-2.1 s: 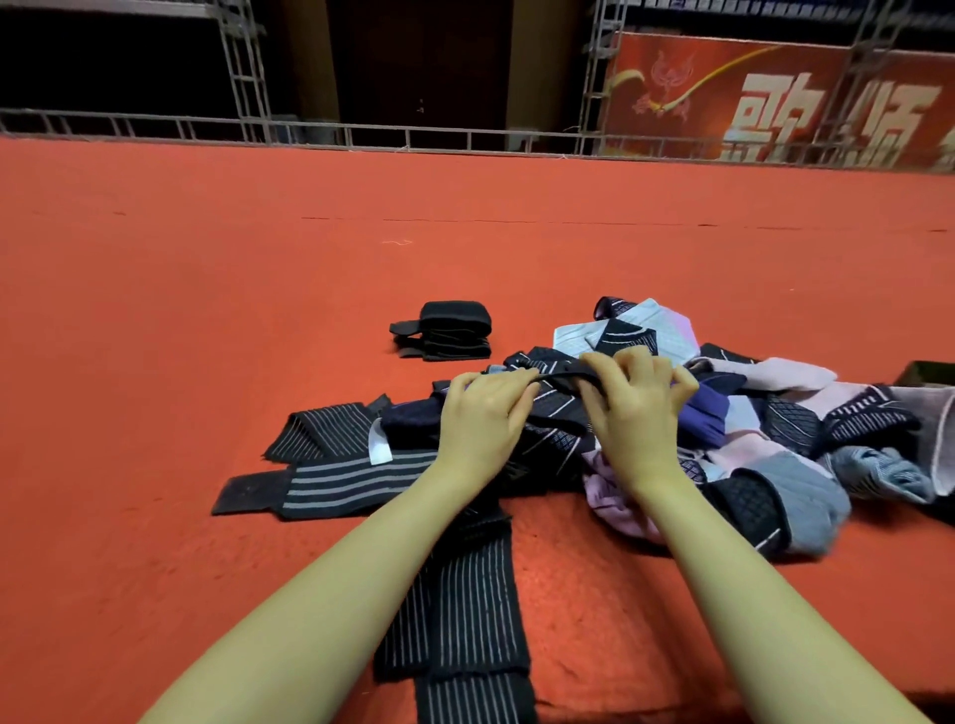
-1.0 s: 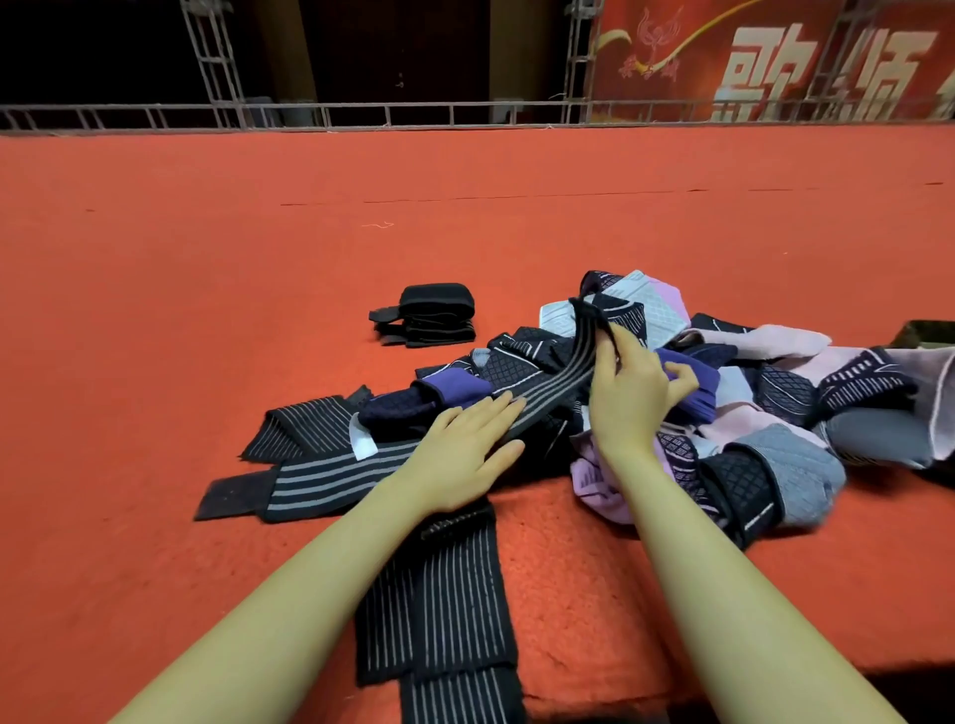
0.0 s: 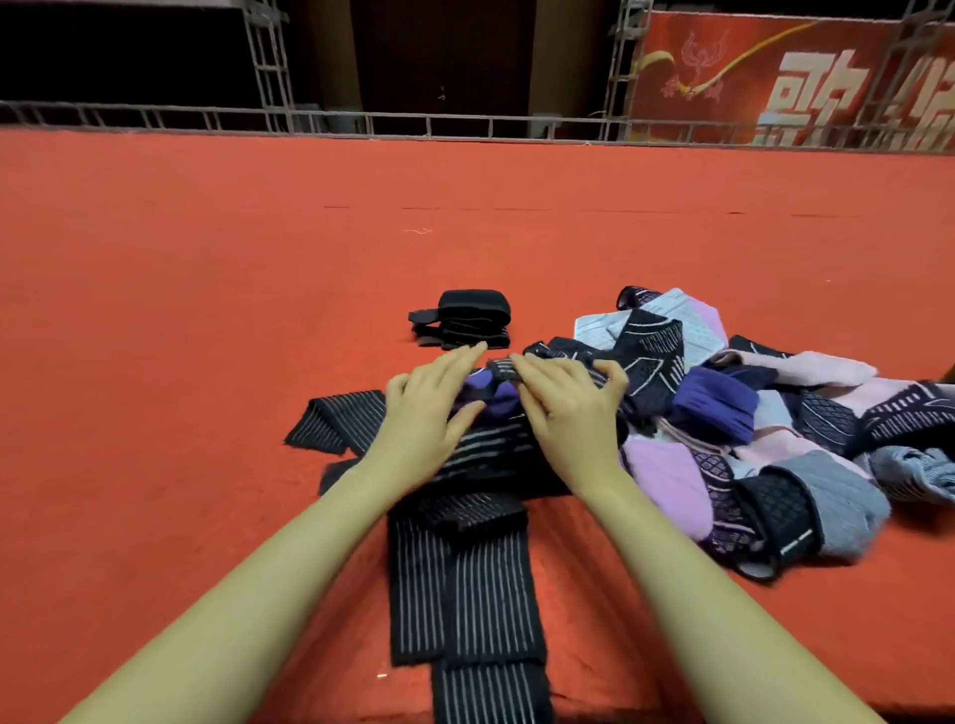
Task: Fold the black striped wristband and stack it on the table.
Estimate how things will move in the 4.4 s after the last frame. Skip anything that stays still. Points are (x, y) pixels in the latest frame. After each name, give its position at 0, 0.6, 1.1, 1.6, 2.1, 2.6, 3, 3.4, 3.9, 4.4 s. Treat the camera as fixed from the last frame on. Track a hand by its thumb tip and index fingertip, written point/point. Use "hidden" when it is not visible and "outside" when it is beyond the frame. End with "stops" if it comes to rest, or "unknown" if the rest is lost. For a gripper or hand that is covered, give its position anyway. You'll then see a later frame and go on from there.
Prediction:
black wristband with wide gray stripes: (489, 443) (463, 440) (442, 461) (444, 462) (369, 473) (400, 461) (410, 460) (378, 426) (374, 358) (400, 370)
left hand: (481, 400)/(486, 347) (344, 476)/(373, 466) (406, 485)/(410, 462) (416, 483)/(418, 453) (355, 481)/(366, 481) (383, 448)/(361, 447) (389, 465)/(367, 431) (352, 432)/(333, 393) (357, 367)/(350, 369) (387, 375)/(376, 352)
right hand: (524, 377)/(515, 355) (390, 476)/(393, 460) (514, 439)/(555, 416) (518, 438)/(554, 423) (383, 451)/(410, 427) (434, 449)/(458, 434) (440, 459)/(476, 447) (406, 420)/(434, 407) (404, 337)/(419, 323) (426, 374)/(432, 354)

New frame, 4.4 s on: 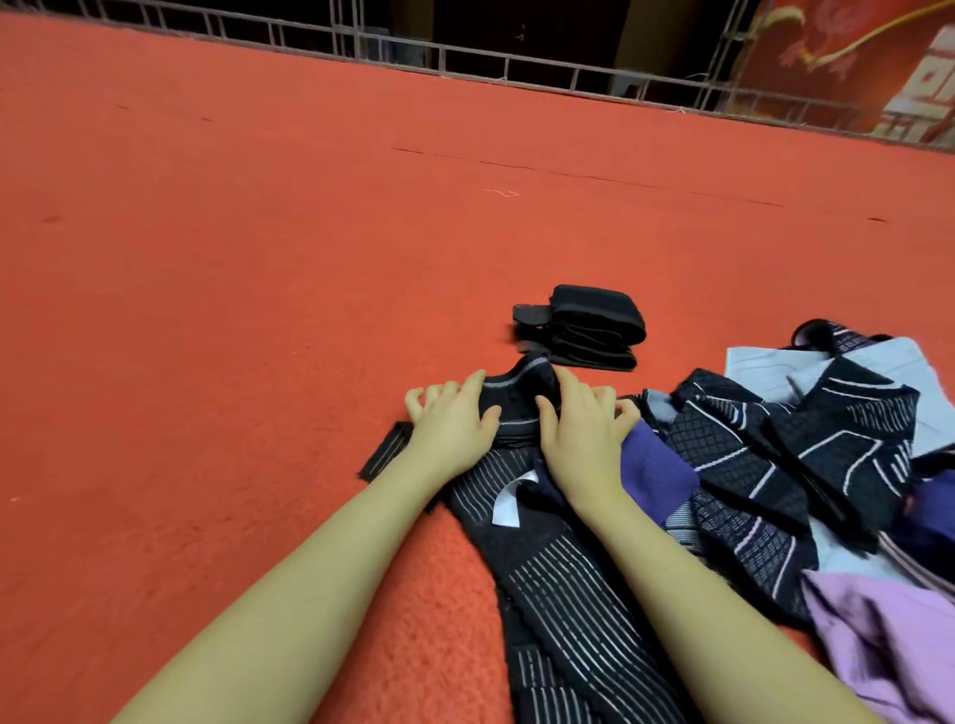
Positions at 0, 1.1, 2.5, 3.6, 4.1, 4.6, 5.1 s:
black wristband with wide gray stripes: (516, 400) (483, 319) (455, 324) (463, 340) stops
black pinstriped wristband: (391, 448) (391, 448) (391, 448) (423, 437) (396, 461) (407, 471) (407, 471)
left hand: (492, 399)/(476, 362) (460, 311)/(445, 274) (426, 370)/(415, 360) (394, 437)/(374, 459) (487, 538)/(486, 483) (571, 592)/(525, 551) (555, 522)/(537, 514)
right hand: (542, 404)/(553, 378) (512, 321)/(528, 304) (452, 337)/(465, 328) (505, 506)/(516, 457) (514, 553)/(508, 534) (568, 582)/(560, 576) (574, 607)/(567, 560)

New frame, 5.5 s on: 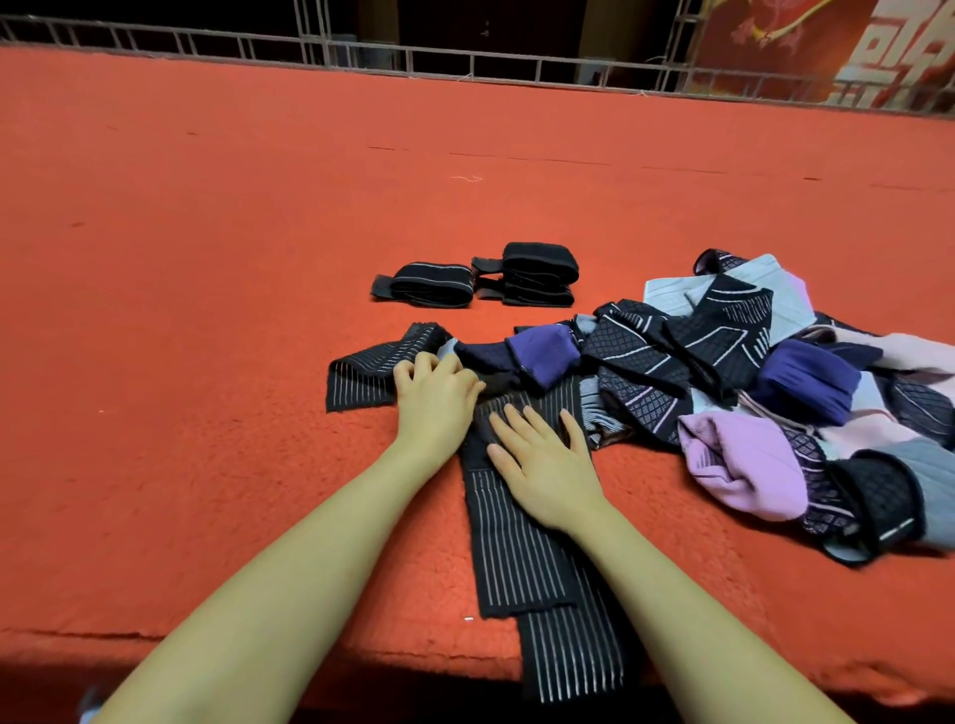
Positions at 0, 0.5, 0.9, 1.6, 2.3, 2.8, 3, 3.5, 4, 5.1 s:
black pinstriped wristband: (391, 366) (479, 340) (531, 295) (670, 353) (609, 380) (517, 409) (525, 406) (501, 421) (482, 419) (463, 413)
left hand: (474, 386)/(465, 393) (490, 291)/(489, 290) (550, 252)/(539, 248) (684, 318)/(682, 316) (566, 402)/(553, 366) (486, 410)/(472, 389) (517, 420)/(498, 380) (437, 397)/(437, 393) (396, 419)/(389, 388) (411, 424)/(402, 419)
right hand: (493, 443)/(490, 405) (494, 344)/(536, 307) (565, 257)/(552, 254) (745, 299)/(714, 272) (738, 343)/(716, 304) (540, 398)/(546, 361) (552, 403)/(547, 376) (543, 415)/(545, 383) (553, 399)/(553, 369) (515, 390)/(545, 391)

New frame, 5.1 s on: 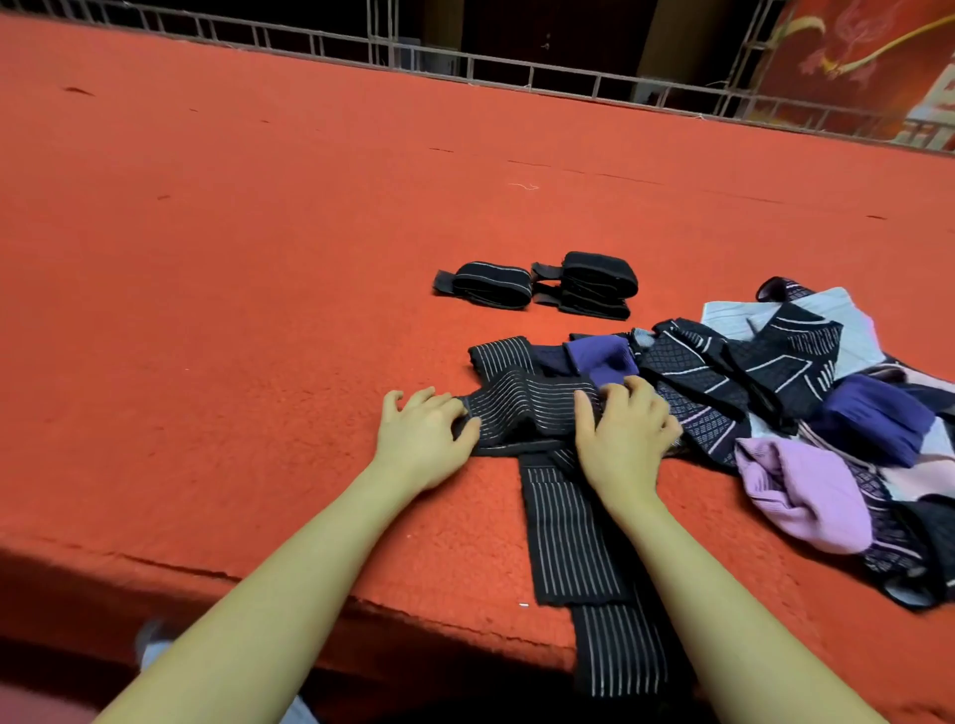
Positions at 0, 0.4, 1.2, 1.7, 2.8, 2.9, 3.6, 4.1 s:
black pinstriped wristband: (525, 411) (532, 409) (556, 418) (608, 414) (673, 407) (667, 406) (566, 438) (575, 429)
left hand: (475, 415)/(463, 410) (464, 417)/(459, 400) (526, 443)/(530, 398) (572, 447)/(587, 412) (644, 456)/(660, 416) (635, 447)/(653, 416) (532, 458)/(524, 459) (572, 398)/(579, 377)
right hand: (578, 394)/(605, 399) (598, 405)/(607, 417) (596, 423)/(607, 415) (665, 395)/(661, 398) (678, 413)/(703, 391) (679, 409)/(682, 399) (567, 463)/(557, 461) (584, 442)/(612, 433)

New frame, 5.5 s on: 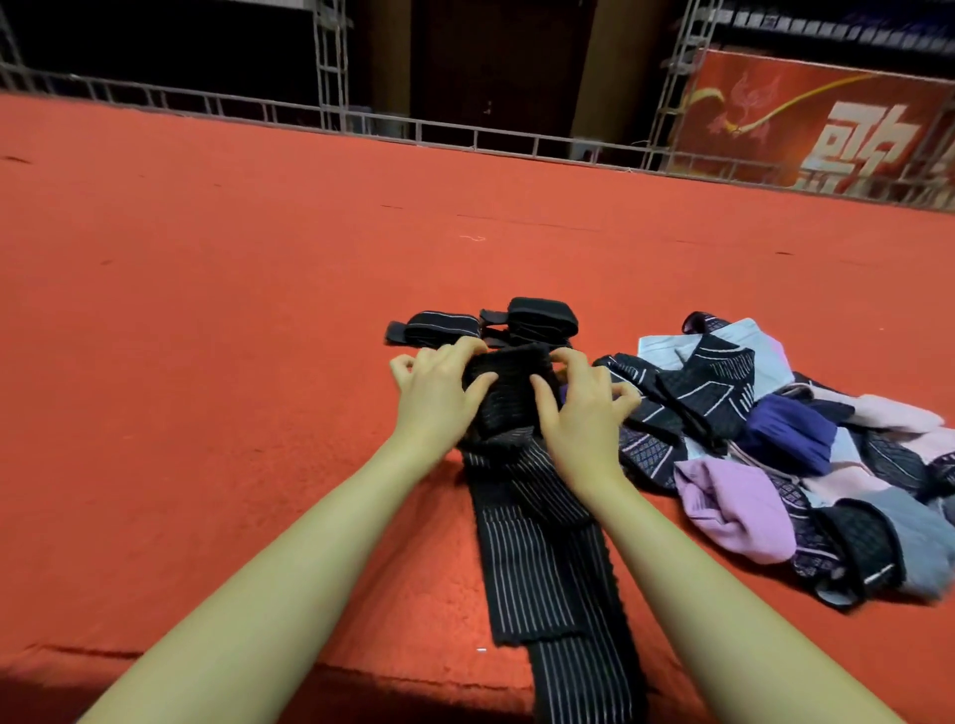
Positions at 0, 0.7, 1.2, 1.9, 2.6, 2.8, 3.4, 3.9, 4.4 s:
black pinstriped wristband: (507, 391) (458, 304) (449, 323) stops
black pinstriped wristband: (537, 478) (537, 478) (537, 478) (514, 461) (539, 468) (539, 465) (532, 472) (492, 456) (486, 454)
left hand: (492, 366)/(484, 346) (442, 282)/(446, 281) (442, 336)/(443, 319) (485, 397)/(486, 377) (531, 406)/(524, 394) (538, 405)/(528, 389) (516, 399)/(513, 401) (452, 388)/(448, 389) (366, 408)/(384, 372)
right hand: (537, 376)/(548, 359) (471, 295)/(472, 282) (458, 337)/(459, 322) (505, 388)/(501, 381) (542, 383)/(528, 384) (552, 376)/(536, 378) (564, 411)/(558, 394) (523, 478)/(500, 439) (500, 498)/(518, 459)

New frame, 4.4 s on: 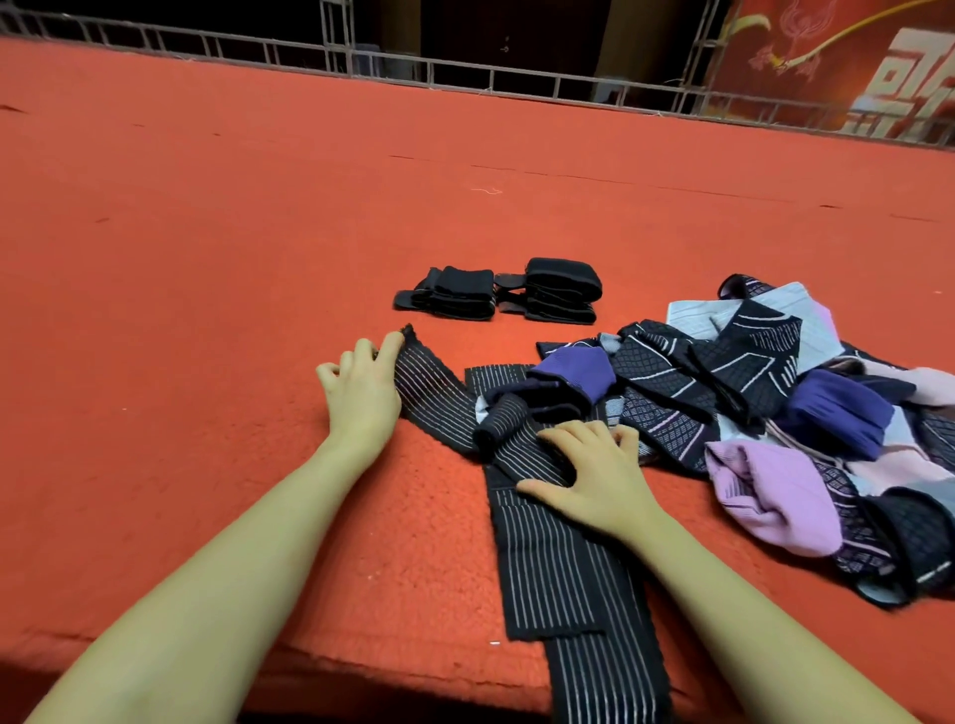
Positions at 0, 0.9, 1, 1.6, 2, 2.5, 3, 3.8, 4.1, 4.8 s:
black pinstriped wristband: (500, 425) (533, 431) (529, 427) (507, 440) (484, 438) (556, 436) (577, 445) (568, 440) (555, 430) (508, 440)
left hand: (372, 380)/(391, 341) (397, 371)/(398, 350) (389, 380)/(383, 364) (337, 441)/(332, 400) (303, 409)/(311, 375) (525, 396)/(526, 382) (624, 420)/(612, 424) (560, 454)/(555, 424) (568, 473)/(574, 442) (461, 456)/(481, 440)
right hand: (516, 481)/(535, 436) (665, 395)/(647, 380) (667, 412)/(656, 393) (469, 458)/(465, 418) (385, 447)/(381, 411) (629, 422)/(637, 413) (646, 435)/(644, 437) (627, 432)/(637, 435) (598, 417)/(604, 416) (474, 444)/(479, 451)

